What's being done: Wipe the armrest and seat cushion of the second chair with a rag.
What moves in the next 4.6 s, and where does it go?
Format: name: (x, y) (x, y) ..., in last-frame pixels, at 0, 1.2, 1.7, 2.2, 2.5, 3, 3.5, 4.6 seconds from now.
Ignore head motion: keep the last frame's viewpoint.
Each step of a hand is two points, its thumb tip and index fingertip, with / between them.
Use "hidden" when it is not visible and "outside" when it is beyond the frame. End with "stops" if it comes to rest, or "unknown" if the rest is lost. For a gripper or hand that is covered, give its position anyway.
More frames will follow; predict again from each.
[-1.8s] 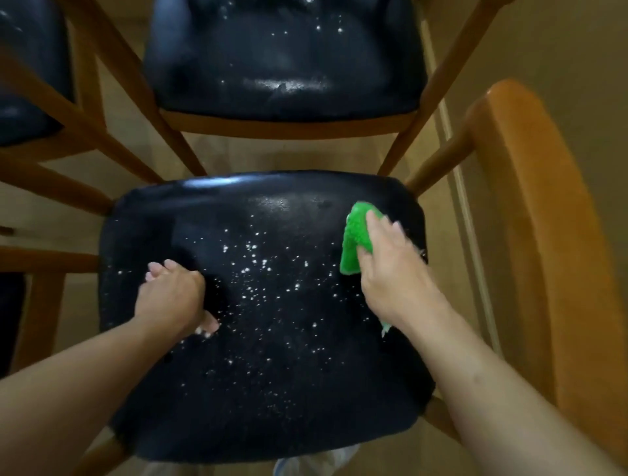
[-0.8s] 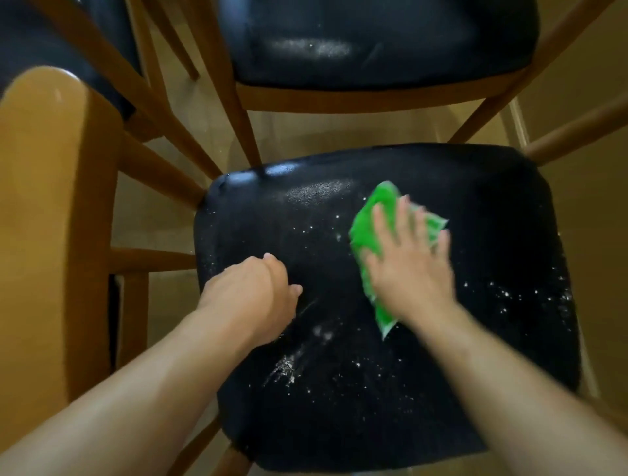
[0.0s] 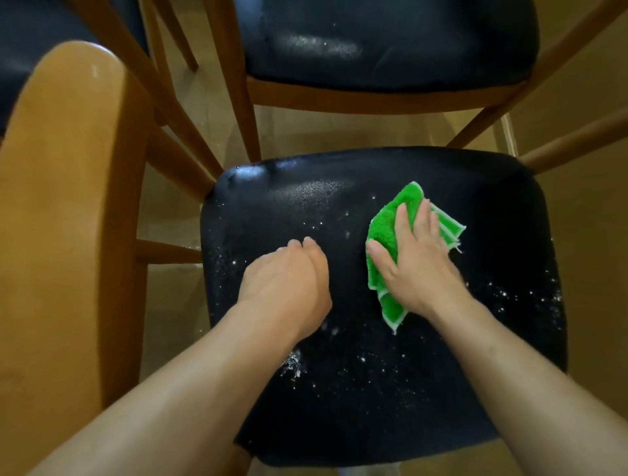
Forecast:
green cleaning rag: (410, 247) (433, 255) (276, 291) (374, 197) (280, 338) (347, 270) (455, 263) (396, 363)
left hand: (314, 270)/(306, 236) (350, 280)/(332, 270) (260, 221)/(264, 199) (281, 228)/(282, 207) (278, 219)/(281, 207) (287, 215)/(283, 214) (330, 252)/(309, 241) (347, 288)/(338, 217)
right hand: (372, 239)/(402, 202) (393, 251)/(437, 217) (211, 319)/(237, 261) (325, 195)/(370, 168) (239, 380)/(259, 316) (300, 287)/(341, 248) (420, 269)/(461, 230) (353, 372)/(395, 331)

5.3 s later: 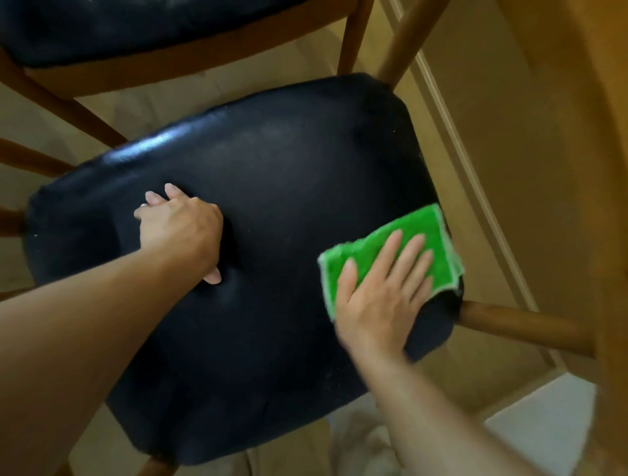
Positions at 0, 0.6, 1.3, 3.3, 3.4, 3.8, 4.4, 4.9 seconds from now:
green cleaning rag: (391, 267) (398, 206) (372, 197) hidden (100, 287) (99, 293) (173, 399) (121, 270)
right hand: (351, 266)/(398, 241) (376, 192)/(424, 172) (333, 198)/(378, 162) unknown

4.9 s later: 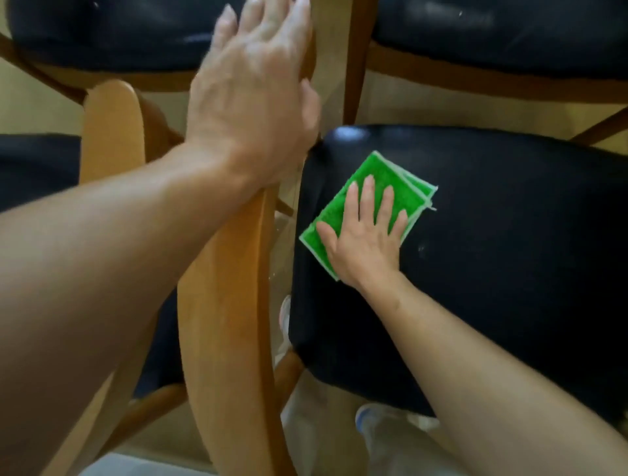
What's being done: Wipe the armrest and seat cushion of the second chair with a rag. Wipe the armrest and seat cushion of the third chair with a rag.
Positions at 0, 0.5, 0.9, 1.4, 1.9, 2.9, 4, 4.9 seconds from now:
green cleaning rag: (367, 214) (419, 267) (378, 322) (534, 374) (527, 379) hidden hidden hidden
left hand: (305, 68)/outside (344, 260)/(325, 171) (365, 273)/(356, 197) (423, 326)/(418, 271) (498, 394)/(495, 360) unknown
right hand: (323, 222)/(358, 183) (375, 298)/(412, 238) (321, 363)/(348, 309) (471, 394)/(589, 355) (523, 409)/(514, 403) unknown

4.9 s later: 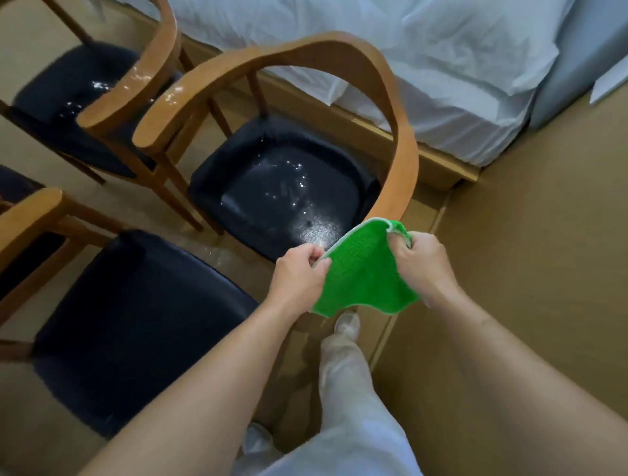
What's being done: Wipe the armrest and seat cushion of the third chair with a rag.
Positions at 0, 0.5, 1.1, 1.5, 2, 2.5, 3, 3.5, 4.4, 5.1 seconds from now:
green cleaning rag: (363, 270) (353, 241) (390, 199) (367, 241) (397, 171) (393, 157) (399, 152) (397, 160) (392, 115) (367, 67)
left hand: (326, 257)/(324, 265) (329, 225)/(326, 228) (336, 220)/(341, 224) (342, 211)/(350, 219) (366, 174)/(376, 181) (394, 160)/(384, 170) (395, 166)/(390, 184) (396, 173)/(391, 188) (374, 159)/(386, 167) (345, 63)/(354, 67)
right hand: (393, 230)/(405, 261) (373, 221)/(392, 203) (377, 192)/(401, 175) (349, 245)/(374, 229) (401, 146)/(421, 140) (389, 135)/(403, 140) (396, 136)/(406, 143) (390, 145)/(405, 144) (380, 105)/(388, 91) (352, 48)/(350, 66)

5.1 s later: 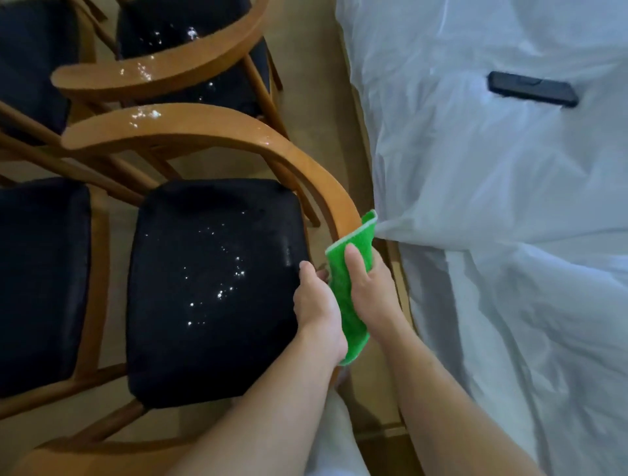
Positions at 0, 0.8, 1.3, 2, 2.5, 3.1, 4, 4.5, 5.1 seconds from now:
green cleaning rag: (349, 285) (321, 191) (302, 177) (188, 121) (172, 128) (175, 124) (146, 124) (129, 131) (102, 144)
left hand: (309, 261)/(338, 266) (293, 167)/(307, 171) (226, 135)/(229, 122) (214, 247)/(163, 231) stops
right hand: (347, 247)/(342, 256) (289, 164)/(306, 168) (270, 159)/(278, 143) (148, 139)/(147, 108) (142, 128)/(134, 106) (166, 150)/(153, 125) (118, 143)/(105, 118) (132, 162)/(92, 149) (82, 172)/(48, 160)

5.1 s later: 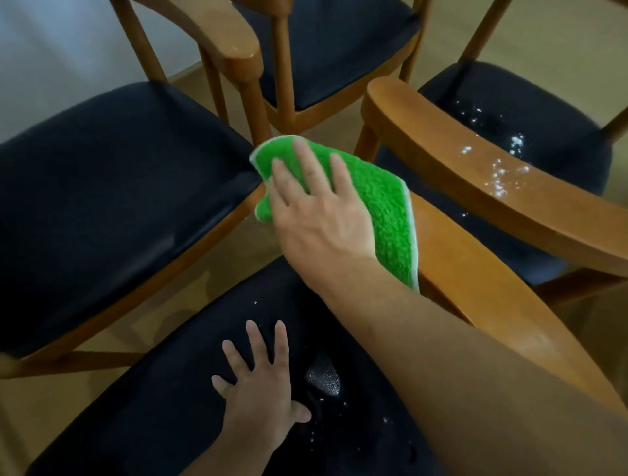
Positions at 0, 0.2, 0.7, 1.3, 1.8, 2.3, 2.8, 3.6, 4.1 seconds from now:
green cleaning rag: (343, 201) (358, 218) (334, 233) (325, 258) (315, 261) (284, 329) (307, 287) (246, 347) (314, 297)
left hand: (308, 406)/(278, 321) (309, 405)/(275, 321) (312, 405)/(275, 320) (252, 354)/(232, 318) (224, 365)/(206, 330) (231, 378)/(231, 338) (174, 442)/(118, 377) (162, 463)/(149, 397) (163, 470)/(148, 405)
right hand: (284, 212)/(267, 159) (304, 254)/(290, 200) (326, 259)/(317, 230) (304, 285)/(304, 269) (303, 267)/(312, 237) (258, 365)/(257, 320) (275, 286)/(284, 256) (213, 360)/(218, 317) (287, 292)/(299, 260)

